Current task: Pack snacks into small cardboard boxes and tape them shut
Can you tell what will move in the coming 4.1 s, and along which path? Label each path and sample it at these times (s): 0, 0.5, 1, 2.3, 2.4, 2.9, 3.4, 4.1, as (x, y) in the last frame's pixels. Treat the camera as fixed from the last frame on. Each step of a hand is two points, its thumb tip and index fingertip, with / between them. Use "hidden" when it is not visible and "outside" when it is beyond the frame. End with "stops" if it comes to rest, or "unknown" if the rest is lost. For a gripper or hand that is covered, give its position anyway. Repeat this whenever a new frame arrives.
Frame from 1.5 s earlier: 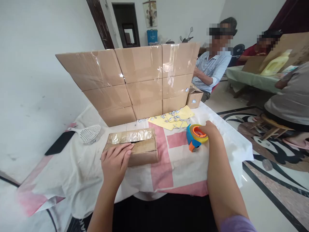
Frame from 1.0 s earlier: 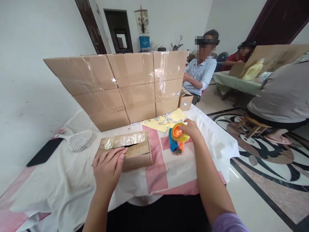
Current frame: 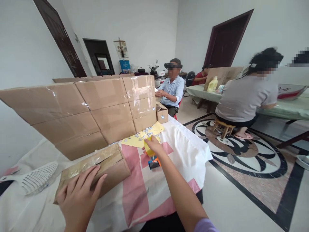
orange and blue tape dispenser with yellow roll: (153, 153) (140, 148) (147, 146) (153, 143) (152, 143) (152, 142) (147, 155) hidden
small oblong cardboard box: (94, 172) (90, 181) stops
left hand: (100, 177)/(96, 168) (144, 159)/(143, 158) (148, 150)/(150, 151) (150, 163)/(149, 157) (149, 166)/(147, 159) (148, 177)/(148, 173) (147, 184)/(149, 182) (134, 193)/(140, 197)
right hand: (145, 139)/(148, 136) (142, 136)/(142, 125) unknown

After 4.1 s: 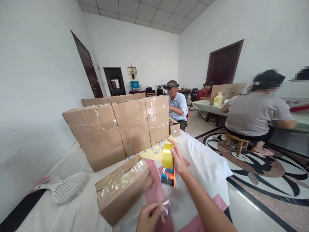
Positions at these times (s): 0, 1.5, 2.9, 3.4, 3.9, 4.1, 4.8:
orange and blue tape dispenser with yellow roll: hidden (158, 187) (151, 173) (154, 172) (157, 171) (158, 170) (160, 168)
left hand: (162, 203)/(165, 211) (149, 210)/(148, 209) (163, 184)/(144, 174) (162, 200)/(141, 186) (163, 190)/(166, 196) (161, 193)/(164, 200) (161, 195)/(164, 206)

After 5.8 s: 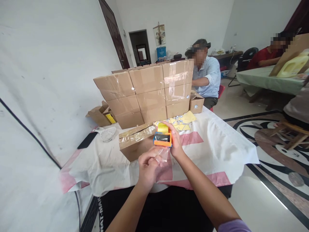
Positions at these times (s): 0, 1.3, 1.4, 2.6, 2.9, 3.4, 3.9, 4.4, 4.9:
orange and blue tape dispenser with yellow roll: (163, 136) (157, 139) (157, 139) (166, 138) (166, 138) (164, 138) stops
left hand: (159, 156)/(161, 167) (140, 152)/(140, 161) (141, 153)/(141, 163) (163, 152)/(163, 163) (161, 149)/(160, 163) (162, 150)/(156, 166) (155, 148)/(154, 165) (156, 146)/(155, 163) (152, 147)/(156, 165)
right hand: (172, 129)/(161, 123) (165, 130)/(158, 129) (165, 130)/(158, 128) (174, 138)/(167, 125) (174, 139)/(167, 126) (173, 137)/(167, 125) (171, 136)/(165, 128) (172, 135)/(166, 128) (173, 137)/(167, 128)

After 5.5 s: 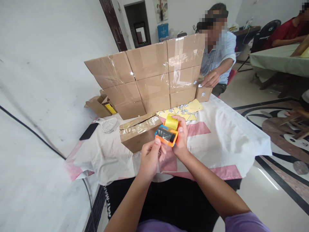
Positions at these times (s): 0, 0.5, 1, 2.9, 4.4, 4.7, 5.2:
orange and blue tape dispenser with yellow roll: (168, 131) (168, 131) (167, 131) hidden (186, 126) (185, 123) (185, 123)
strip of clear tape: hidden hidden hidden (152, 139) (138, 140) (155, 143) (153, 142)
left hand: (157, 139)/(161, 157) (164, 142)/(158, 158) (160, 141)/(156, 157) (151, 138)/(150, 154) (127, 137)/(121, 126) (146, 149)/(151, 137) (135, 151)/(139, 151)

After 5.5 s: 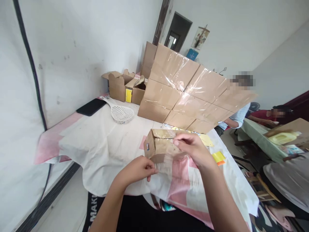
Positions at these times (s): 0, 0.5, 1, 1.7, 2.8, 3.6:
small oblong cardboard box: (167, 145) (164, 146) (165, 144) (167, 145) (167, 144) (157, 147)
strip of clear tape: (167, 157) (157, 142) (158, 140) stops
left hand: (158, 170)/(153, 179) (156, 160)/(158, 147) (157, 160)/(160, 154) (152, 151)/(150, 141) (153, 151)/(148, 141) (147, 152)/(137, 143)
right hand: (172, 141)/(173, 145) (155, 132)/(155, 134) (167, 125)/(167, 122) (214, 142)/(212, 141) (205, 133)/(205, 133) (223, 126)/(224, 124)

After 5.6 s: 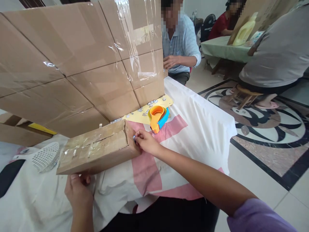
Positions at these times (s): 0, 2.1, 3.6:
small white label sticker: (135, 138) (129, 137) (128, 137)
left hand: (76, 173)/(83, 176) (85, 171)/(82, 172) (87, 168)/(82, 170)
right hand: (134, 137)/(135, 138) (129, 154)/(128, 139) (125, 152)/(128, 132)

